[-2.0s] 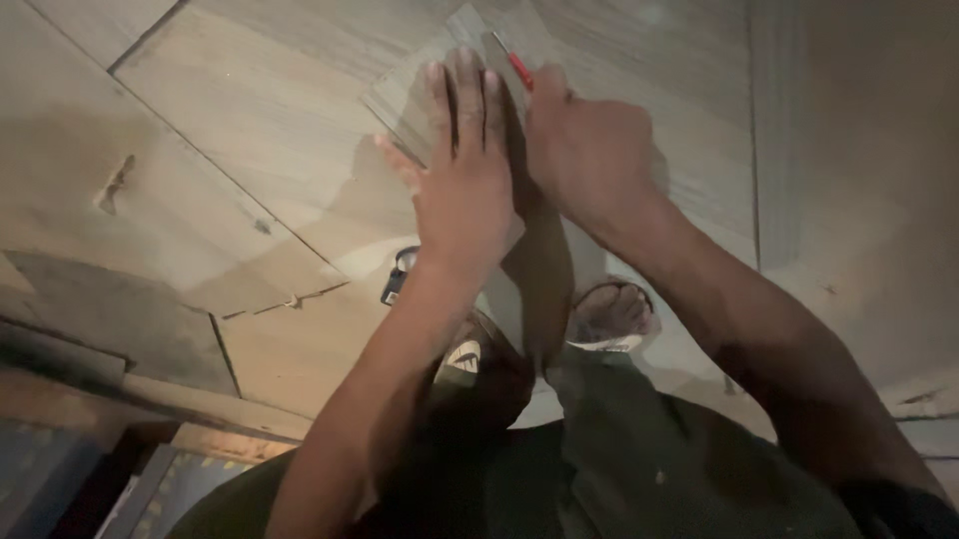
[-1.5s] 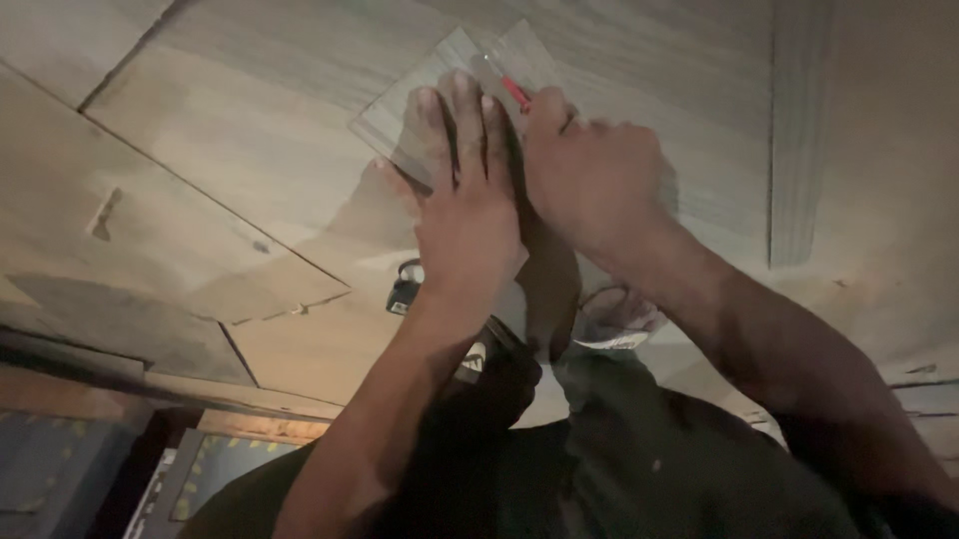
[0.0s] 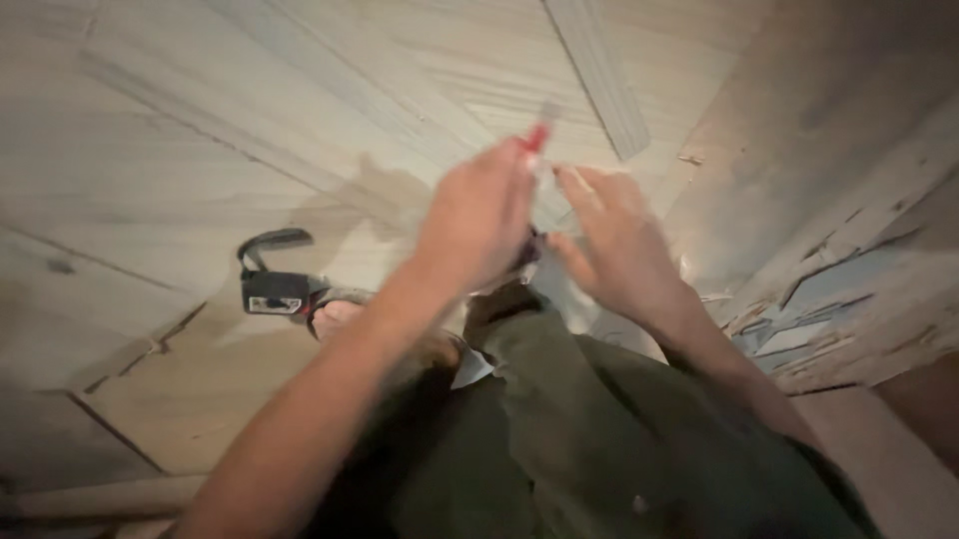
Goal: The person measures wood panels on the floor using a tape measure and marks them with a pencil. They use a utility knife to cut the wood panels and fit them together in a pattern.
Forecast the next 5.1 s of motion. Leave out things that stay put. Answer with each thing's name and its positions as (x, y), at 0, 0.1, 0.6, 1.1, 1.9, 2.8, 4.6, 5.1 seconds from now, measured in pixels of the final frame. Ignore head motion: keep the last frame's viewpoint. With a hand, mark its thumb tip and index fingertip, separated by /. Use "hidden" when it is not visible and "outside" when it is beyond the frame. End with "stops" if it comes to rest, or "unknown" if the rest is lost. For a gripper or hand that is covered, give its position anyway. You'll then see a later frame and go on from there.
red utility knife: (535, 138) (536, 147) hidden hidden (382, 196) (333, 169) (489, 187) (503, 200)
tapered wood-grain panel: (345, 105) (345, 105) (345, 105) (345, 105) (345, 105) (345, 105) (340, 109) (317, 112)
narrow grey-backed laminate strip: (378, 87) (378, 87) (378, 87) (378, 87) (378, 87) (381, 134) (531, 105) (531, 105)
left hand: (538, 170)/(526, 169) (519, 183)/(509, 175) (545, 260)/(529, 227) (524, 254)/(525, 234) (351, 199)/(359, 160) (363, 199)/(383, 147) unknown
right hand: (566, 237)/(574, 185) (586, 243)/(590, 228) (564, 246)/(565, 270) (563, 255)/(562, 270) (561, 224)/(573, 211) (435, 188)/(439, 176) (481, 199)/(489, 194) (493, 215)/(491, 201)

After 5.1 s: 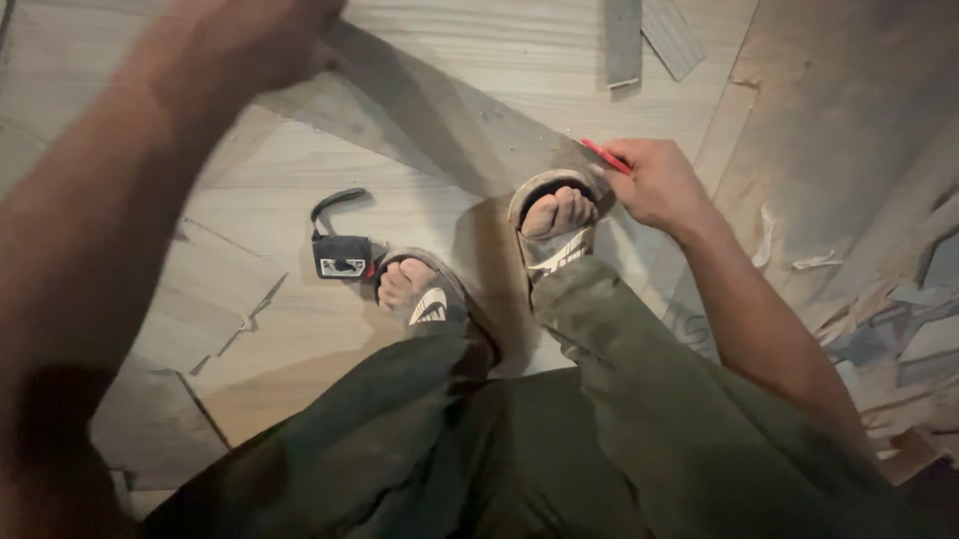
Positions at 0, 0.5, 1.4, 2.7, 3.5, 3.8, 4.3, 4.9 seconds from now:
red utility knife: (610, 157) (614, 168) (640, 109) (614, 146) (604, 56) (589, 51) (590, 35) (573, 43)
tapered wood-grain panel: (435, 127) (394, 153) (414, 116) (424, 78) (455, 17) (439, 6) outside outside
left hand: (329, 72)/(317, 26) (293, 79)/(268, 74) (251, 51)/(236, 19) (244, 78)/outside (233, 12)/outside outside outside outside
right hand: (600, 173)/(597, 161) (601, 179)/(601, 160) (623, 124)/(627, 120) (595, 166)/(629, 116) (595, 91)/(629, 20) (578, 83)/(619, 13) (573, 71)/(617, 3) (565, 82)/(605, 6)

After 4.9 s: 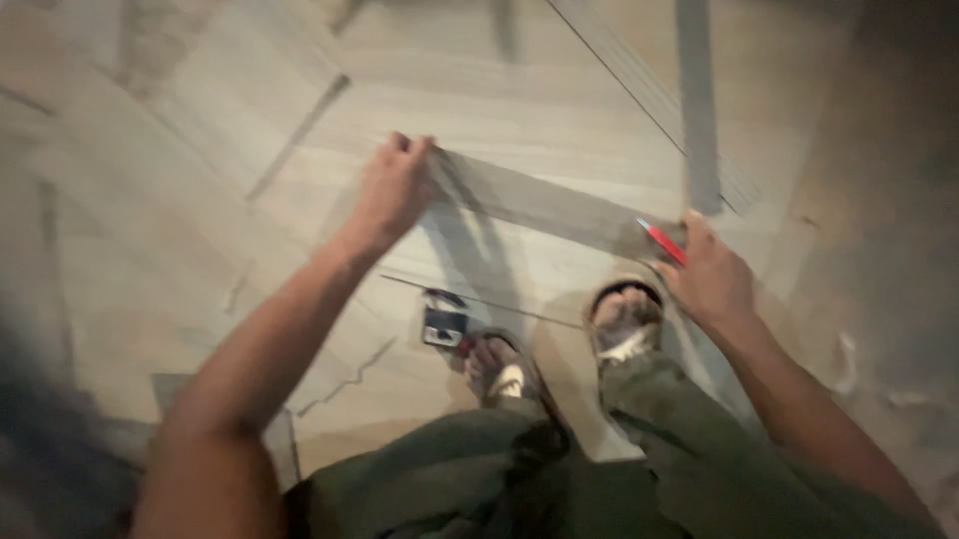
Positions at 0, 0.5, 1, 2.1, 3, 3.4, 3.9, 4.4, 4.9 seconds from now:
red utility knife: (664, 243) (652, 249) (657, 264) (723, 313) (739, 270) (724, 271) (723, 272) (719, 263) (740, 265)
tapered wood-grain panel: (539, 205) (534, 211) (537, 217) (571, 195) stops
wide wood-grain panel: (509, 266) (509, 266) (509, 266) (544, 286) (556, 245) (548, 241) (548, 240) (538, 237) (557, 238)
left hand: (423, 183)/(430, 144) (419, 177)/(435, 151) (424, 196)/(439, 155) (415, 257)/(395, 232) (433, 190)/(421, 166) (420, 196)/(409, 176) (426, 197)/(414, 177) (418, 196)/(407, 174) (442, 192)/(427, 169)
right hand: (657, 268)/(689, 220) (644, 279)/(671, 234) (641, 287)/(668, 242) (694, 317)/(708, 318) (708, 274)/(721, 281) (700, 277)/(714, 280) (699, 278)/(713, 277) (696, 272)/(716, 270) (708, 275)/(735, 286)

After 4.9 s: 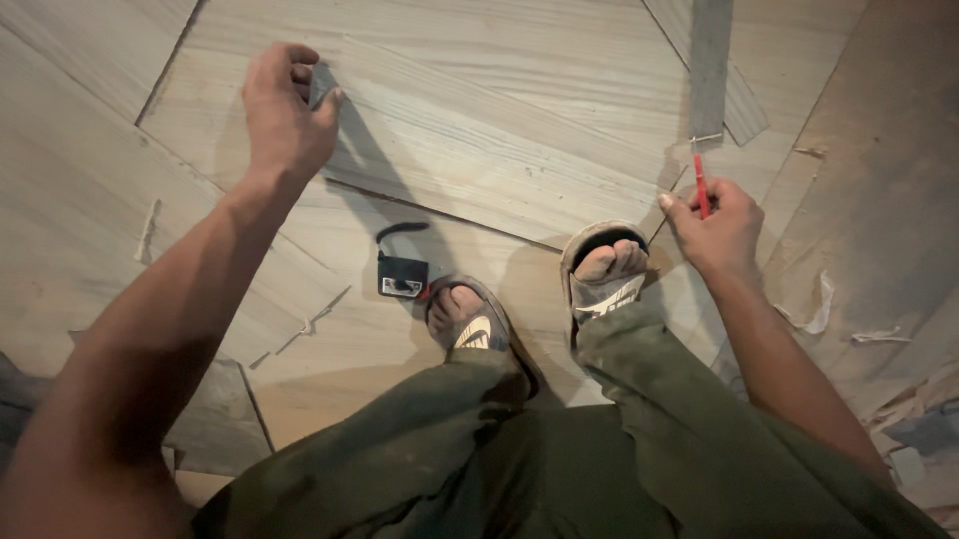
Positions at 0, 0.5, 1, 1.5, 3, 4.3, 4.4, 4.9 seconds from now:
red utility knife: (701, 186) (700, 189) (702, 195) (701, 194) (442, 134) (429, 134) (475, 156) (621, 213)
wide wood-grain panel: (487, 162) (489, 164) (489, 172) (487, 173) (445, 220) stops
left hand: (339, 94)/(311, 61) (343, 104)/(313, 74) (347, 110)/(314, 74) (345, 116)/(316, 83) (458, 167)/(338, 114) (449, 169)/(341, 114) (460, 168)/(340, 116) (475, 174)/(348, 121)
right hand: (665, 197)/(693, 210) (665, 200)/(689, 211) (667, 204)/(690, 217) (666, 204)/(695, 218) (454, 147)/(461, 135) (459, 155)/(464, 146) (508, 170)/(513, 165) (641, 230)/(652, 223)

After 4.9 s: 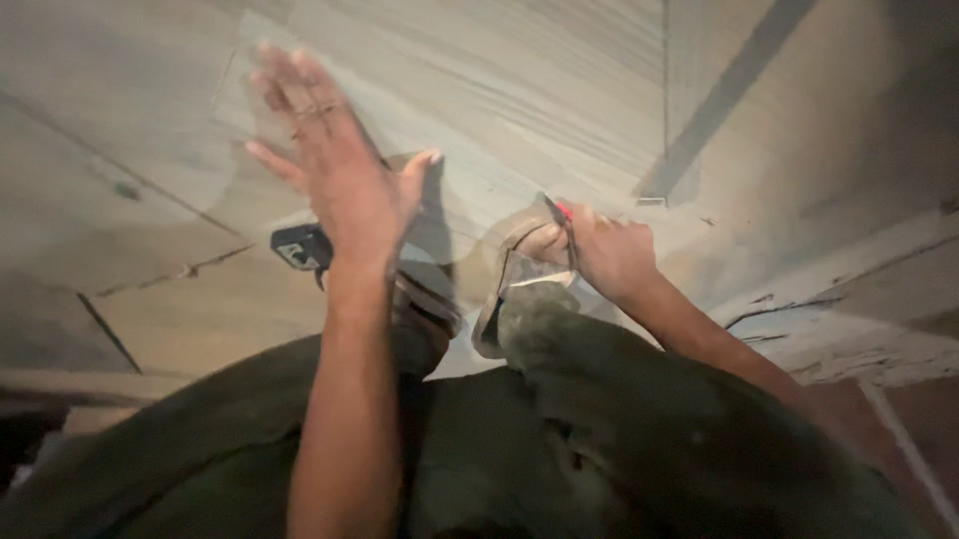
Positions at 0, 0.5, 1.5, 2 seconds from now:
red utility knife: (562, 211) (560, 213) (599, 263) (597, 260)
left hand: (437, 152)/(292, 61) (576, 237)/(575, 223) (570, 266)/(570, 248) (572, 269)/(564, 249)
right hand: (575, 233)/(586, 228) (616, 285)/(614, 269) (614, 269)/(614, 280) (616, 264)/(614, 277)

